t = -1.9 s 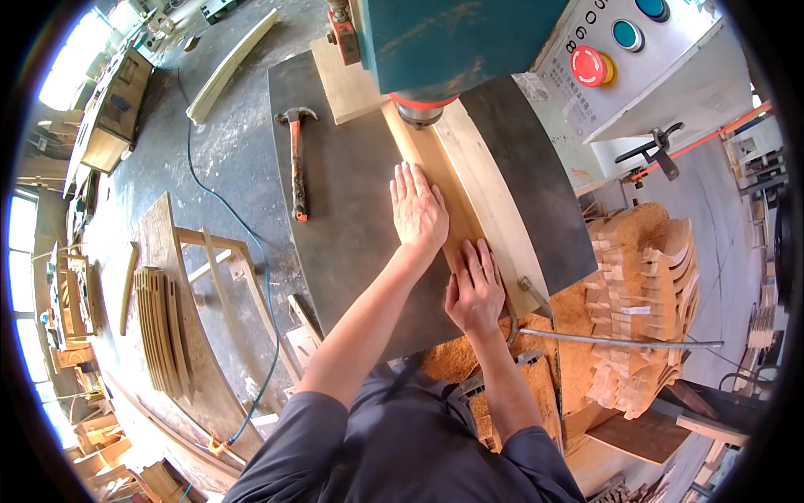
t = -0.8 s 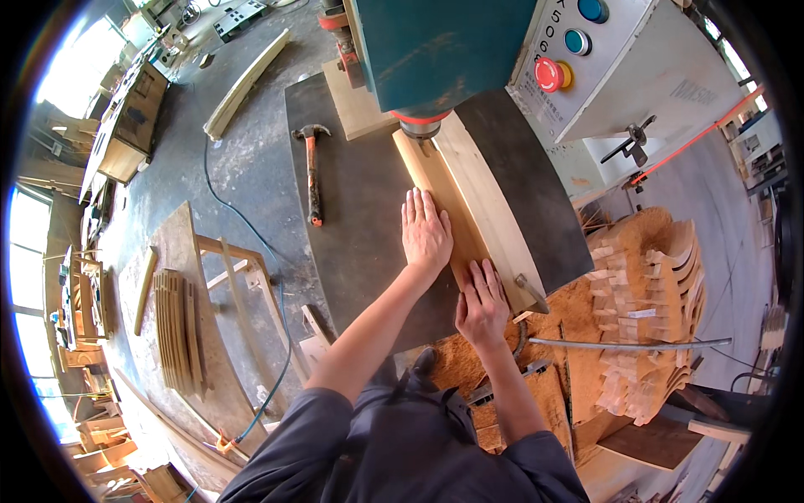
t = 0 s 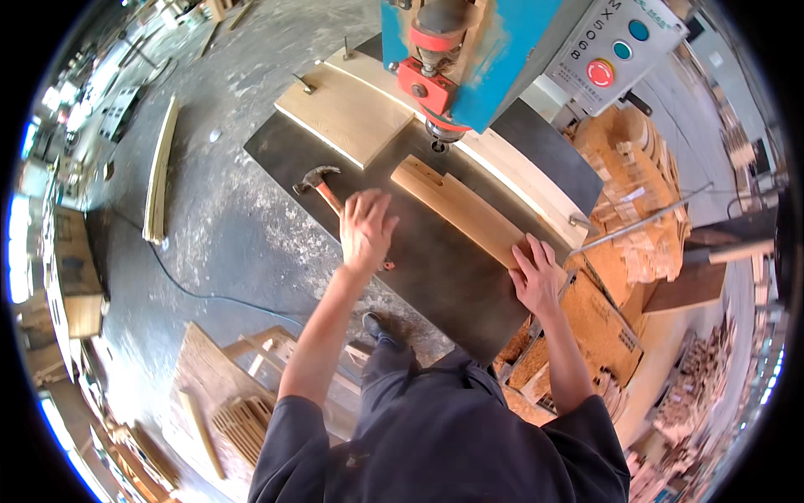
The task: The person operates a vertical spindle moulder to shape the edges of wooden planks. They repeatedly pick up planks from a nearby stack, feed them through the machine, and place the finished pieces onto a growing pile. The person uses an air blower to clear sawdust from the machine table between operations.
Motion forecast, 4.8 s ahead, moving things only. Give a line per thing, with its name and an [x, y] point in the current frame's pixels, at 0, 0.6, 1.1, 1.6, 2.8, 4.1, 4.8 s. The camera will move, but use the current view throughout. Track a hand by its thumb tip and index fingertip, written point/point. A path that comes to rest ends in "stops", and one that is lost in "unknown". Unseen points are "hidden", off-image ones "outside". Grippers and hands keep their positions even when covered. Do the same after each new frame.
curved notched wooden plank: [475, 216] [459, 194] [459, 178] [457, 174] [460, 167] [459, 170] [443, 236]
left hand: [392, 220]/[386, 196] [383, 168]/[393, 144] [393, 157]/[404, 139] [398, 156]/[409, 138] [405, 150]/[414, 133] [402, 152]/[412, 135] [314, 219]/[317, 203]
right hand: [517, 271]/[515, 250] [467, 232]/[480, 210] [473, 215]/[488, 195] [477, 215]/[490, 193] [482, 208]/[496, 187] [476, 209]/[493, 189] [465, 280]/[487, 242]

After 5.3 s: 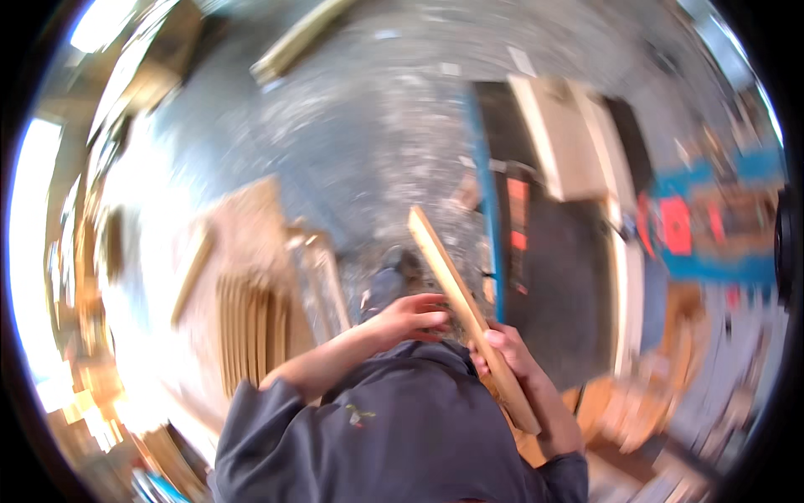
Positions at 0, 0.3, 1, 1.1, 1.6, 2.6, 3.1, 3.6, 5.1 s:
curved notched wooden plank: [472, 321] [295, 297] [193, 323] [195, 312] [195, 313] [195, 313] [195, 313] [195, 313] hidden
curved notched wooden plank: [226, 333] [226, 333] [226, 333] [226, 333] [215, 300] [442, 282] [421, 274] [334, 326] [490, 196]
orange air blow gun with blue hose: hidden [291, 455] [291, 455] [291, 455] [291, 455] [291, 455] [291, 455] [296, 471] [525, 148]
left hand: [446, 314]/[448, 299] [333, 280]/[334, 271] [200, 321]/[201, 316] [208, 299]/[218, 299] [227, 309]/[225, 296] [358, 350]/[360, 348] [390, 426]/[393, 429] [312, 460]/[314, 462] [487, 130]/[498, 146]
right hand: [484, 334]/[467, 324] [377, 325]/[356, 270] [376, 301]/[358, 283] [382, 296]/[364, 278] [366, 315]/[356, 297] [465, 359]/[486, 321] [464, 349]/[470, 306] [414, 373]/[413, 322] [423, 314]/[486, 297]

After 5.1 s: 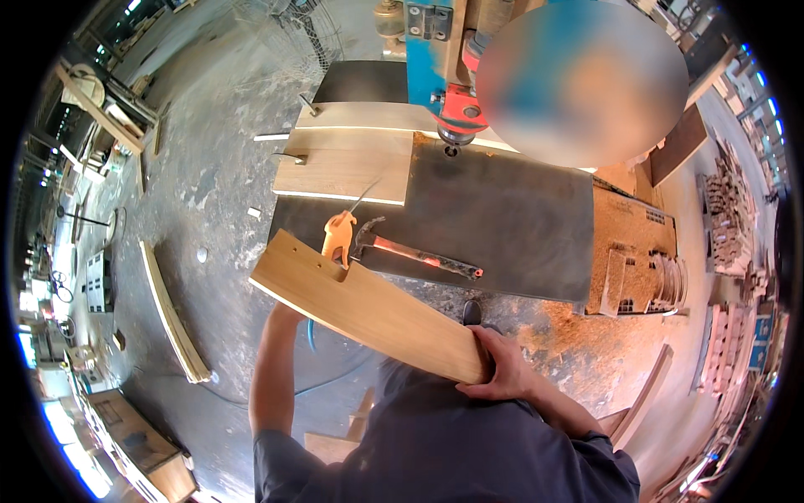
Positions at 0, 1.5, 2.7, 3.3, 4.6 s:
curved notched wooden plank: [373, 313] [503, 240] [495, 180] [488, 181] [496, 174]
orange air blow gun with blue hose: [338, 235] [319, 129] stops
left hand: [312, 263]/[330, 251] [313, 151]/[305, 133] [420, 184]/[422, 165] [415, 182]/[418, 162] [422, 175]/[424, 158]
right hand: [460, 386]/[467, 326] [558, 286]/[565, 242] [508, 198]/[511, 172] [499, 200]/[502, 174] [507, 190]/[510, 165]

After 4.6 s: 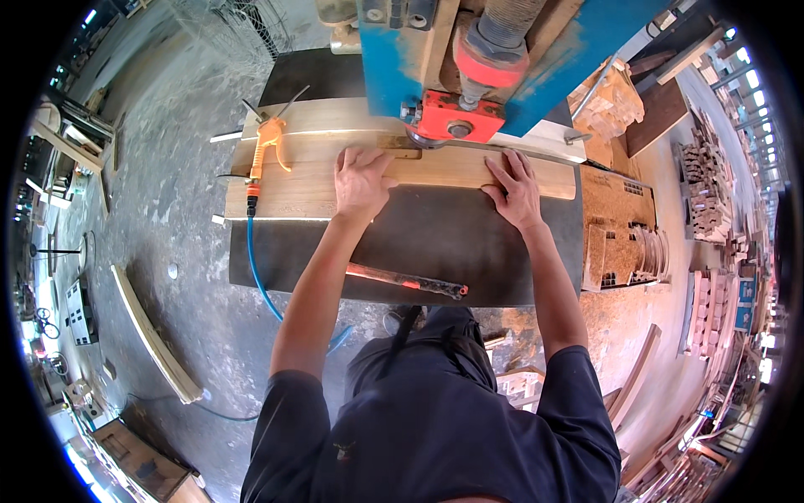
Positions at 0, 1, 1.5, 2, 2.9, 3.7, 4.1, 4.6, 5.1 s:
curved notched wooden plank: [474, 169] [470, 165] [472, 164] [471, 165] [468, 166] [482, 201] [488, 211] [635, 286] [624, 310]
orange air blow gun with blue hose: [268, 140] [268, 140] [268, 140] [268, 140] [268, 140] [268, 140] [268, 140] [271, 141] [258, 186]
left hand: [390, 179]/[391, 160] [392, 175]/[392, 154] [393, 171]/[393, 148] [393, 169]/[394, 144] [393, 171]/[392, 147] [394, 209]/[393, 187] [375, 221]/[380, 207] [264, 195]/[239, 188] [255, 219]/[236, 199]
right hand: [487, 187]/[489, 159] [487, 183]/[489, 155] [487, 180]/[490, 154] [486, 178]/[488, 152] [488, 177]/[492, 152] [503, 225]/[512, 188] [518, 231]/[522, 193] [647, 299]/[623, 284] [629, 327]/[609, 307]

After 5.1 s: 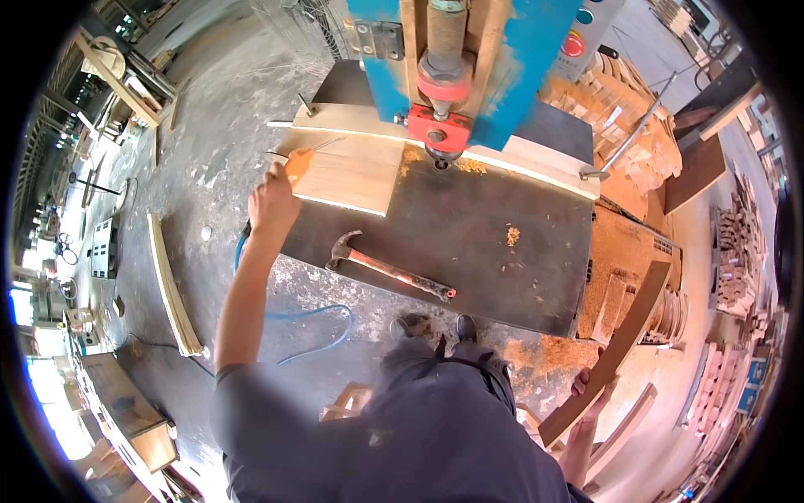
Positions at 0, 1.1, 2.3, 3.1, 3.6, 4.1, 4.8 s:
curved notched wooden plank: [616, 356] [489, 290] outside outside hidden hidden hidden
curved notched wooden plank: hidden hidden [388, 491] [386, 499] [362, 465] [462, 265] [480, 225]
orange air blow gun with blue hose: [297, 165] [307, 154] [315, 139] stops
left hand: [288, 193]/[276, 172] [293, 176]/[288, 165] [382, 502]/outside [373, 493]/[375, 493] [364, 445]/[359, 448] [460, 310]/[463, 297] [399, 226]/[399, 196]
right hand: [617, 374]/[602, 351] [521, 354]/[539, 307] [398, 407]/[376, 409] [418, 412]/[400, 417] [433, 433]/[410, 431] [539, 302]/[542, 267] [510, 253]/[514, 222]

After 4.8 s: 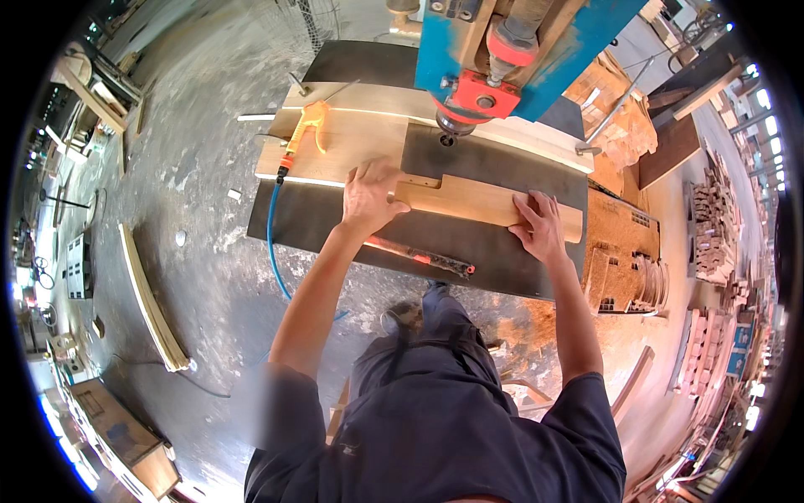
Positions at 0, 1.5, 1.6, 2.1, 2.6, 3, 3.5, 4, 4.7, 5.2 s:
curved notched wooden plank: [484, 202] [485, 166] [484, 165] [487, 163] [487, 164] [483, 162] [483, 162] [484, 159] [489, 164] [492, 183]
left hand: [402, 207]/[402, 177] [410, 169]/[414, 149] [410, 168]/[414, 148] [412, 164]/[415, 142] [411, 161]/[415, 139] [408, 158]/[411, 138] [409, 156]/[414, 135] [412, 157]/[411, 135] [419, 166]/[418, 143] [414, 186]/[413, 167]
right hand: [513, 228]/[517, 198] [505, 189]/[510, 161] [504, 189]/[510, 161] [506, 185]/[511, 157] [504, 181]/[507, 157] [502, 178]/[507, 154] [503, 179]/[508, 155] [502, 174]/[509, 152] [510, 182]/[516, 160] [519, 204]/[530, 168]

